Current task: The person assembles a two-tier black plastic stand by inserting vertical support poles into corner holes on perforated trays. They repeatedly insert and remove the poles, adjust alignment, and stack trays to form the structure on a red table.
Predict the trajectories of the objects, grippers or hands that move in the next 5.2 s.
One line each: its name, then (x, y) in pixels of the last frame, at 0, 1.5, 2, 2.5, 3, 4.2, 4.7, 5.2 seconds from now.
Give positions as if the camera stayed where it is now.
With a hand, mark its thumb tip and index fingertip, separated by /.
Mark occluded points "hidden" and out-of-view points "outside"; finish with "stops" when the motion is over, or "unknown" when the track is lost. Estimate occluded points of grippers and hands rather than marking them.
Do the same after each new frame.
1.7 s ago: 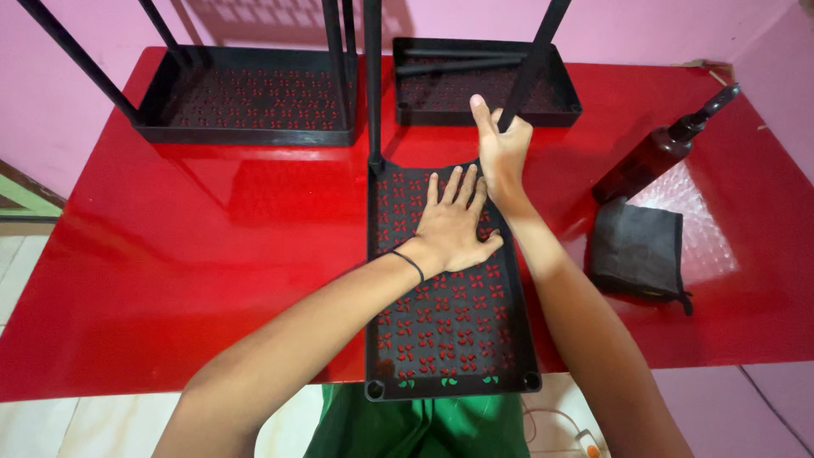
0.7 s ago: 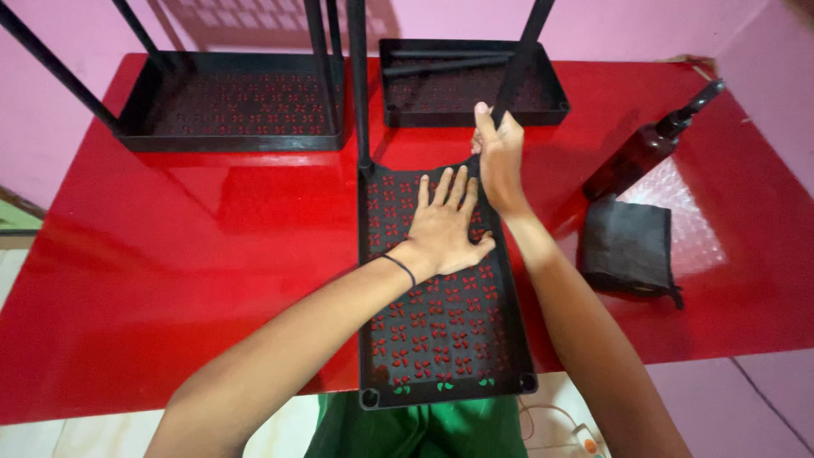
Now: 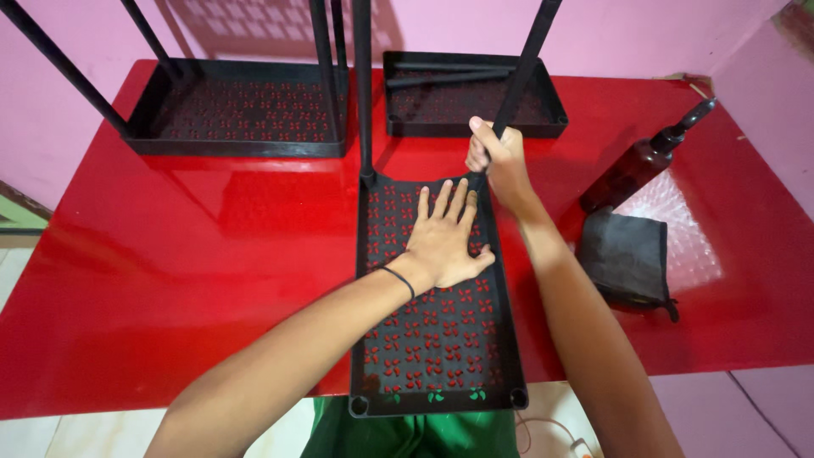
right hand: (476, 122)/(484, 150) (464, 109)/(478, 149) (476, 124)/(475, 137) (465, 119)/(479, 149) (474, 129)/(472, 134) (466, 115)/(484, 143) (472, 122)/(476, 133) (468, 121)/(486, 147)

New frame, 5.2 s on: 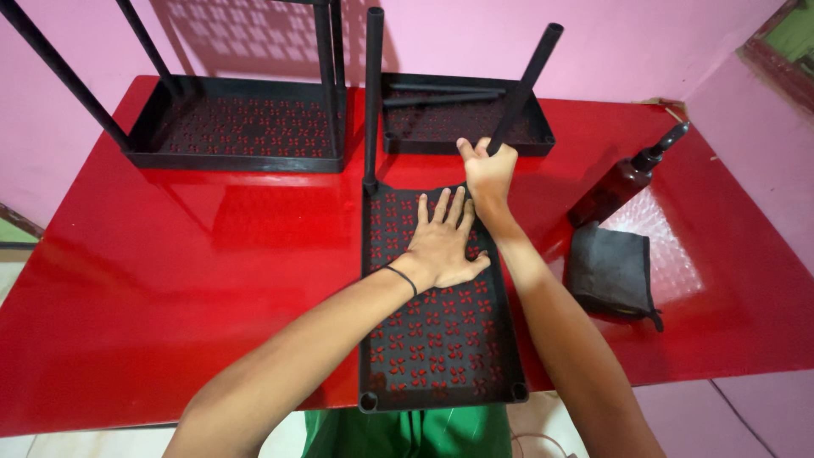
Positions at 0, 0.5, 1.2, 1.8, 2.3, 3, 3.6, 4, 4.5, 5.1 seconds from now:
black perforated tray with curved notch: (436, 298) (438, 293) (439, 295) (414, 296) (363, 264) (358, 261) stops
black support pole: (515, 103) (469, 18) (456, 124) (456, 124) (456, 124) hidden hidden hidden hidden hidden
black support pole: (373, 99) (373, 99) (373, 99) (389, 97) (498, 134) (496, 124) (499, 122) (498, 121) (498, 125) (493, 119)
left hand: (487, 259)/(467, 198) (489, 256)/(470, 195) (487, 257)/(465, 197) (471, 285)/(470, 232) (410, 235)/(411, 201) (431, 213)/(424, 192) (433, 209)/(426, 196) (431, 210)/(426, 189) (430, 211)/(424, 197) (440, 227)/(429, 188)
right hand: (461, 139)/(478, 164) (483, 67)/(487, 70) (490, 130)/(491, 97) (438, 199)/(438, 195) (470, 200)/(485, 200) (464, 157)/(458, 172) (458, 149)/(460, 181) (505, 154)/(468, 146) (458, 161)/(458, 173) (447, 152)/(469, 173)

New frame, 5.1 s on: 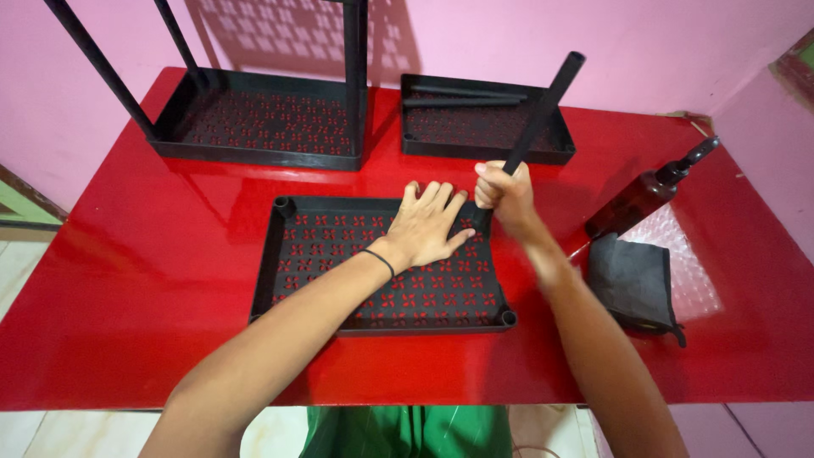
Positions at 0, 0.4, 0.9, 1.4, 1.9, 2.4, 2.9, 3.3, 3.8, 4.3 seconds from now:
black support pole: (532, 131) (529, 128) (539, 132) (540, 129) (538, 125) (533, 97) (467, 166) (471, 169) (490, 159) (495, 117)
left hand: (470, 236)/(461, 196) (473, 234)/(462, 196) (475, 234)/(464, 196) (474, 235)/(465, 193) (475, 235)/(466, 189) (475, 233)/(466, 189) (479, 229)/(472, 184) (469, 212)/(490, 177) (437, 189)/(457, 156) (473, 202)/(474, 156)
right hand: (482, 162)/(503, 184) (470, 178)/(489, 170) (486, 157)/(498, 190) (488, 173)/(493, 170) (481, 161)/(500, 189) (499, 151)/(509, 163) (506, 184)/(503, 176) (501, 186)/(504, 176) (504, 178)/(506, 160) (504, 141)/(505, 124)

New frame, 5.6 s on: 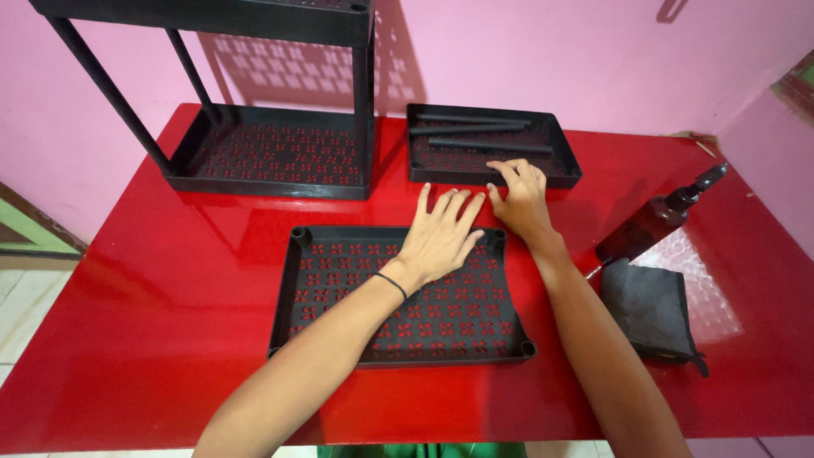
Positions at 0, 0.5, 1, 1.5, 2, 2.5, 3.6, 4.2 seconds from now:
black perforated tray with curved notch: (398, 295) (398, 295) (412, 282) (440, 262) (468, 247) stops
left hand: (482, 232)/(480, 191) (483, 329)/(458, 261) (474, 329)/(452, 268) (496, 308)/(477, 252) (529, 287)/(510, 237) (530, 284)/(510, 236) (499, 296)/(485, 283) (474, 313)/(476, 292)
right hand: (491, 187)/(490, 166) (491, 189)/(489, 173) (493, 190)/(490, 174) (537, 162)/(524, 157) (484, 192)/(482, 172) (485, 192)/(484, 173) (497, 183)/(487, 170) (491, 182)/(488, 170)

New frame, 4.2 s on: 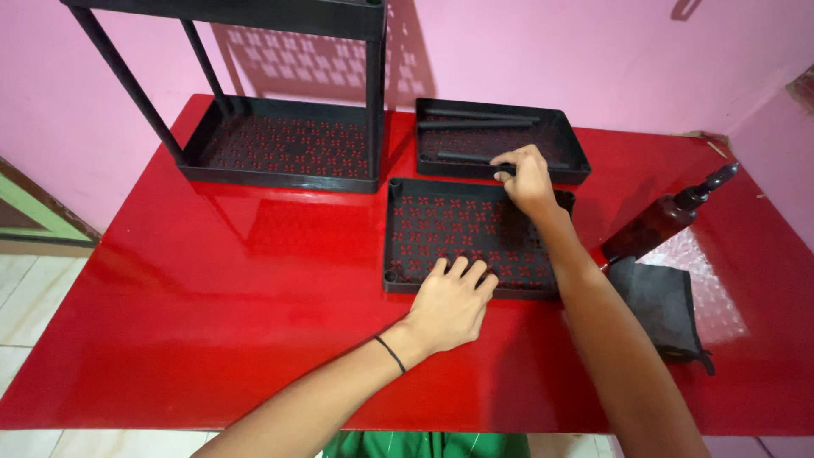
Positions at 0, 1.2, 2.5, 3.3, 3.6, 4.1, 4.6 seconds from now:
black perforated tray with curved notch: (480, 239) (495, 202) (502, 213) (505, 206) (518, 194) stops
black support pole: (493, 160) (495, 135) (491, 150) (496, 141) (496, 141) (496, 141) hidden
black perforated tray holding spare poles: (500, 141) (506, 152) (502, 168) (505, 160) (513, 143) stops
left hand: (483, 307)/(485, 286) (492, 240)/(509, 224) (418, 188)/(402, 174) (433, 200)/(416, 173) (434, 203)/(414, 177) (560, 353)/(564, 355) unknown
right hand: (499, 175)/(497, 162) (512, 197)/(508, 184) (493, 213)/(497, 198) (496, 203)/(499, 180) (501, 199)/(517, 196) (495, 204)/(501, 195) (491, 211)/(489, 203)

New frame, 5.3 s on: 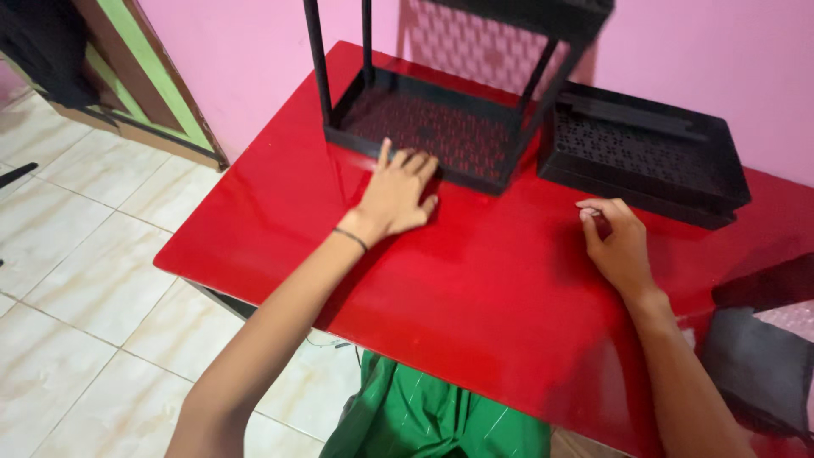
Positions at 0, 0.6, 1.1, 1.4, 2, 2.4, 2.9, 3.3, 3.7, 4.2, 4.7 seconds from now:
two-tier black plastic stand: (435, 76) (443, 105) (444, 92) (444, 69) (439, 65) (435, 63) (432, 61) (432, 63) (435, 63) (436, 59) (441, 56)
left hand: (431, 204)/(429, 162) (481, 269)/(494, 218) (613, 118)/(618, 58) (576, 83)/(564, 40) (582, 59)/(563, 45) (589, 60)/(570, 38) (592, 72)/(565, 39) (598, 66)/(569, 38) (604, 65)/(568, 41) (598, 64)/(573, 39) (545, 64)/(573, 15)
right hand: (584, 214)/(582, 204) (607, 162)/(577, 130) (595, 123)/(592, 97) (571, 98)/(549, 93) (580, 85)/(555, 67) (583, 84)/(557, 68) (582, 84)/(550, 80) (586, 80)/(552, 68) (588, 78)/(549, 68) (585, 85)/(571, 50) (574, 84)/(557, 72)

